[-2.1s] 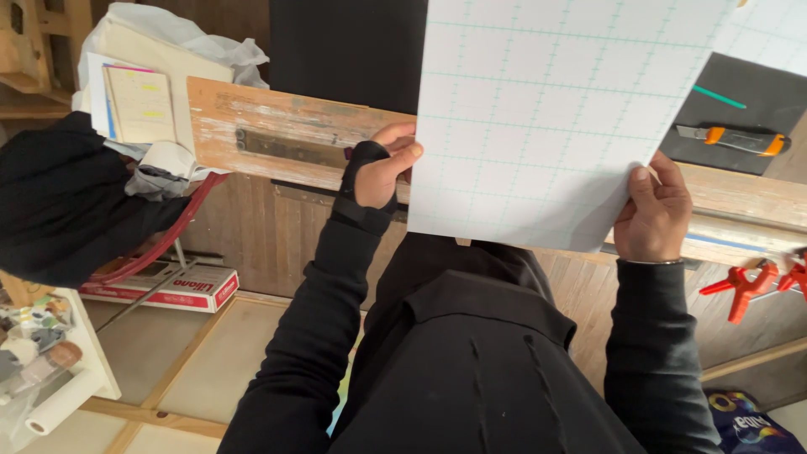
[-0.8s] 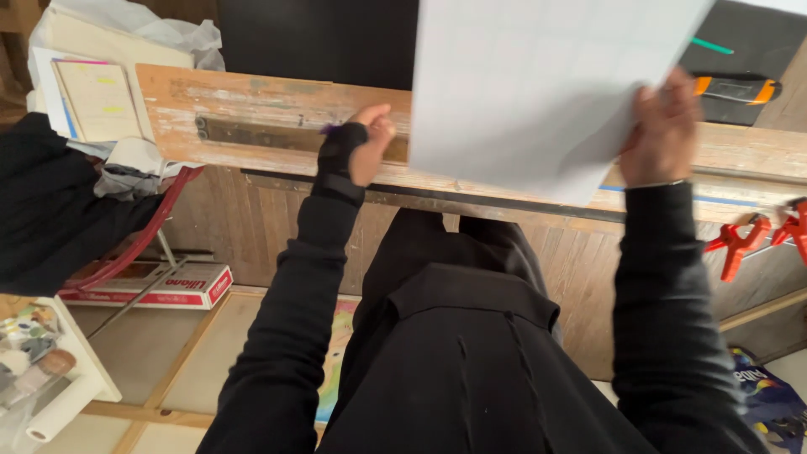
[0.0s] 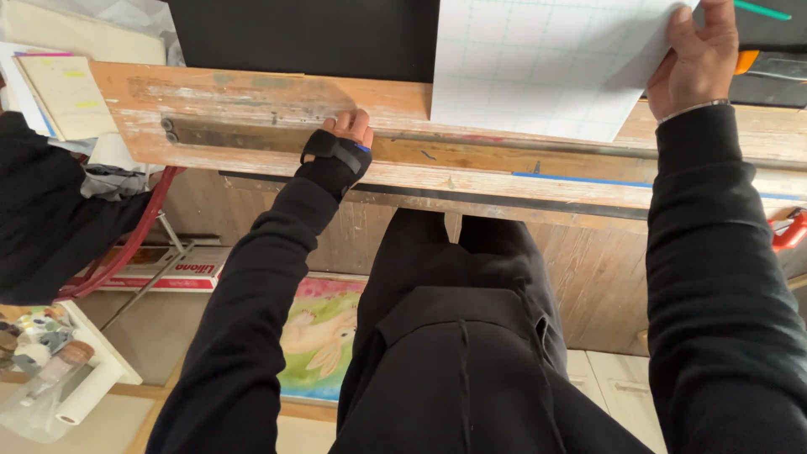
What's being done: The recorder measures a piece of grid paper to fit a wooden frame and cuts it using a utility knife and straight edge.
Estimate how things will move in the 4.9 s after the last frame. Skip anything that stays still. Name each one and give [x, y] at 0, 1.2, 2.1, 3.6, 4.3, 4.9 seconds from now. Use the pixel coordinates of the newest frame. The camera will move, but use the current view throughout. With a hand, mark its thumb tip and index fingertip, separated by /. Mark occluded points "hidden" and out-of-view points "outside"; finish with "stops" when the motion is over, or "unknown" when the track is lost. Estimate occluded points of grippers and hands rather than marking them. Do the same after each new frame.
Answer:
white grid paper sheet: [549, 57] hidden [495, 108] [484, 142] stops
left hand: [366, 135]/[363, 122] [372, 135]/[367, 109] [368, 142]/[370, 128] [355, 164]/[356, 149] [357, 154]/[366, 128] [364, 151]/[367, 136]

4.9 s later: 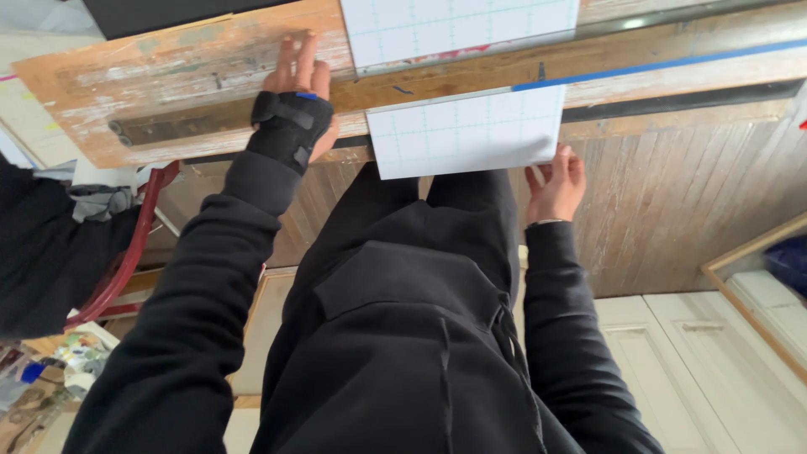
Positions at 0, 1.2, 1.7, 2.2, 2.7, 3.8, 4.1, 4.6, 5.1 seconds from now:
white grid paper sheet: [463, 44] [478, 38] [475, 38] [481, 37] [482, 37] [476, 43] stops
left hand: [320, 93]/[320, 74] [346, 88]/[342, 66] [347, 82]/[344, 50] [363, 76]/[361, 56] [365, 76]/[366, 56] [365, 115]/[366, 68] stops
right hand: [567, 149]/[558, 152] [518, 160]/[520, 155] [519, 160]/[519, 156] [521, 160]/[521, 154] stops

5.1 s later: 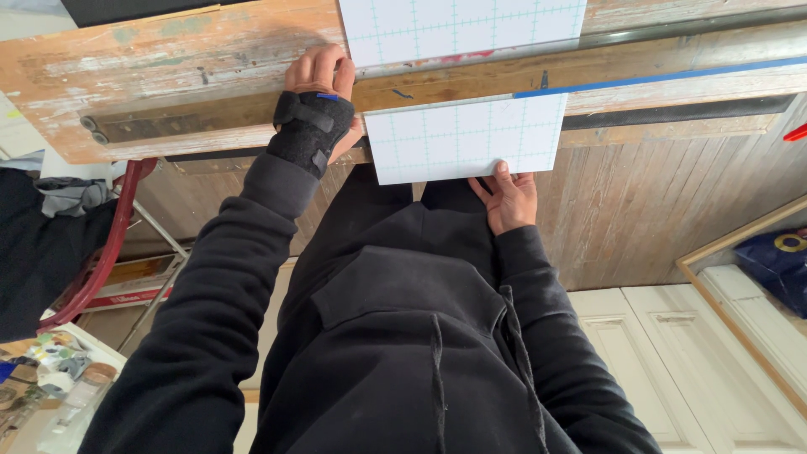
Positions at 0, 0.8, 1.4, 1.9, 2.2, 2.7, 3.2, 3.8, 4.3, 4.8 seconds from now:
white grid paper sheet: [464, 45] [468, 46] [472, 46] [478, 45] outside stops
left hand: [347, 111]/[348, 68] [351, 109]/[352, 62] [351, 110]/[355, 70] [353, 104]/[357, 68] [356, 81]/[354, 51] [362, 59]/[356, 35] [386, 103]/[342, 77] [430, 93]/[375, 97] [429, 73]/[405, 63] [495, 38]/[410, 45]
right hand: [503, 163]/[506, 152] [505, 165]/[509, 154] [509, 166]/[511, 156] [511, 170]/[509, 166] [504, 121]/[503, 136] outside outside outside outside outside

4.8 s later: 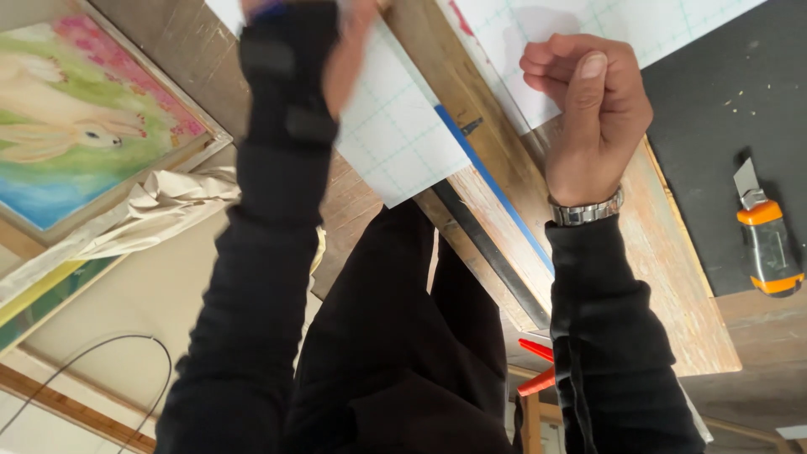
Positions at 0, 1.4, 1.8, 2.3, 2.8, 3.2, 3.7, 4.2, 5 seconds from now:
white grid paper sheet: [530, 38] [420, 15] outside outside outside outside outside outside outside
left hand: [451, 70]/outside [347, 198]/[360, 195] [349, 193]/[358, 209] [318, 160]/[331, 162] outside outside outside outside outside
right hand: [597, 59]/[558, 49] [438, 198]/[512, 166] [432, 190]/[503, 155] [438, 181]/[507, 156] [440, 182]/[511, 155] [436, 184]/[506, 155] [436, 183]/[502, 152] [433, 187]/[512, 131] [642, 104]/[710, 31]

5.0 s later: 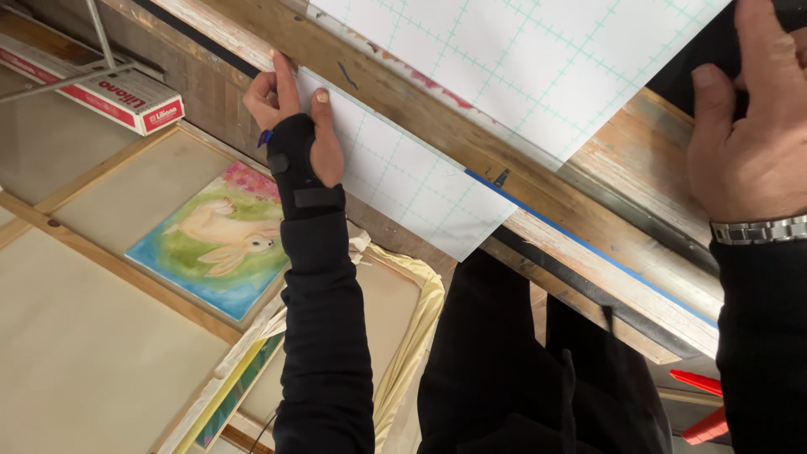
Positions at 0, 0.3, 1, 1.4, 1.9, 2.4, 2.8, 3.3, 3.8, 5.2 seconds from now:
white grid paper sheet: [479, 73] [479, 72] [478, 75] [477, 76] [473, 76] [472, 68] [475, 68] [475, 73] [477, 47] [477, 47]
orange and black utility knife: outside outside outside outside outside outside outside outside outside [362, 79]
left hand: [320, 95]/[275, 47] [319, 96]/[273, 48] [321, 96]/[276, 48] [322, 96]/[277, 51] [325, 97]/[284, 49] [325, 91]/[282, 45] [327, 92]/[284, 47] [327, 91]/[284, 46] [356, 97]/[294, 46] [436, 156]/[328, 86]
right hand: [718, 90]/[754, 13] [725, 92]/[750, 25] [722, 94]/[745, 26] [714, 122]/[744, 65] [532, 219]/[590, 161] [531, 213]/[578, 159] [533, 213]/[577, 161] [531, 216]/[577, 161] [532, 217]/[577, 163] [355, 129]/[316, 70]

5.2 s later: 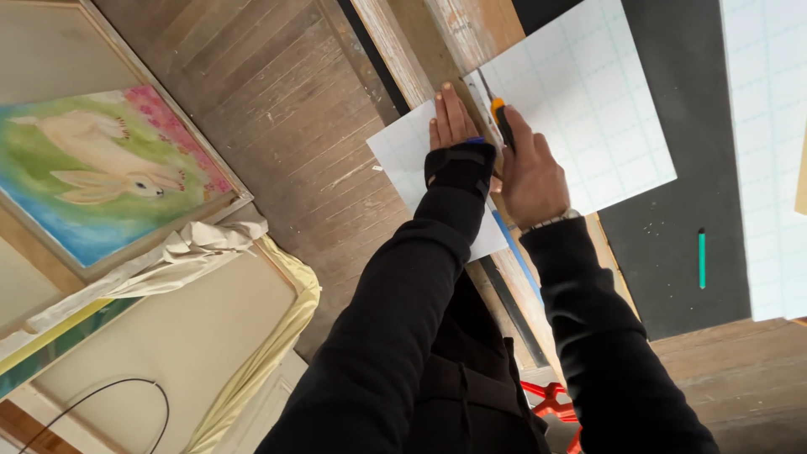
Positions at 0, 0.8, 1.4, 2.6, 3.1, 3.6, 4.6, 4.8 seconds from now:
orange and black utility knife: [501, 116] [488, 108] [494, 110] [563, 228] [583, 265] [608, 278] [499, 103] [507, 122]
left hand: [500, 184]/[449, 96] [500, 149]/[450, 99] [498, 145]/[453, 93] [513, 178]/[462, 87] [513, 177]/[463, 86] [516, 185]/[467, 92] stops
right hand: [506, 152]/[515, 106] [498, 141]/[494, 96] [501, 145]/[500, 99] [573, 260]/[572, 221] [590, 296]/[592, 260] [608, 300]/[618, 268] [514, 142]/[509, 92] [519, 156]/[517, 112]

